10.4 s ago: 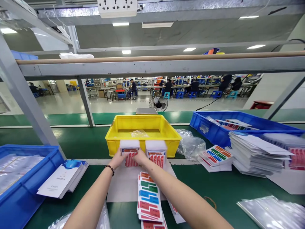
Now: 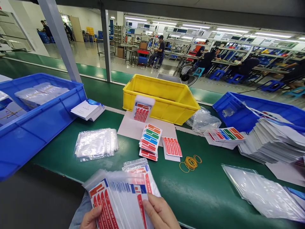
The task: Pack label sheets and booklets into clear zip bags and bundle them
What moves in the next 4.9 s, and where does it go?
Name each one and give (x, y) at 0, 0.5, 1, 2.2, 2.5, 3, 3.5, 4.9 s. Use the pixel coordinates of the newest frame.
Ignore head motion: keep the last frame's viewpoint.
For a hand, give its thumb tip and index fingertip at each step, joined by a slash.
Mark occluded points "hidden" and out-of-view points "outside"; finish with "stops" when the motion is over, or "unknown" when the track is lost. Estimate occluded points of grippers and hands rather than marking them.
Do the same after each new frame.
right hand: (141, 202)/(138, 215) (142, 206)/(135, 199) (152, 189)/(149, 174) (156, 186)/(153, 170) (144, 203)/(136, 209) (139, 211)/(133, 219) (143, 201)/(135, 190) (140, 203)/(132, 201)

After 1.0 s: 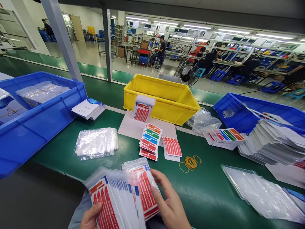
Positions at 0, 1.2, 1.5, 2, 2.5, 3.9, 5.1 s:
left hand: (103, 203)/(109, 200) (104, 202)/(112, 197) (103, 202)/(111, 196) (104, 200)/(114, 198) (105, 200)/(114, 198) (104, 200)/(111, 197) (105, 199)/(113, 194)
right hand: (152, 188)/(149, 173) (156, 185)/(153, 170) (144, 201)/(136, 207) (138, 209)/(133, 217) (143, 200)/(135, 189) (139, 202)/(131, 199) (142, 200)/(133, 193)

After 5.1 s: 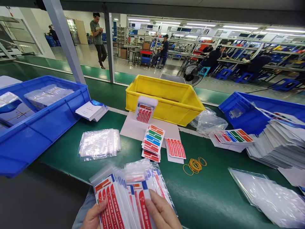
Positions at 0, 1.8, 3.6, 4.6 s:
left hand: (108, 200)/(115, 195) (109, 198)/(116, 193) (109, 194)/(115, 189) (112, 196)/(116, 189)

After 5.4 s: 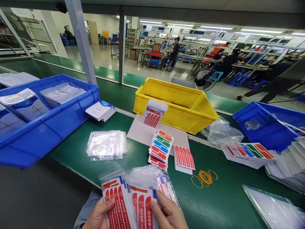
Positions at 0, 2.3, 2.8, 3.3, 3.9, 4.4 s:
stack of bagged red label sheets: (131, 202) (139, 203) (131, 208) (161, 207) (170, 185) (160, 173)
left hand: (116, 199)/(120, 189) (123, 195)/(129, 199) unknown

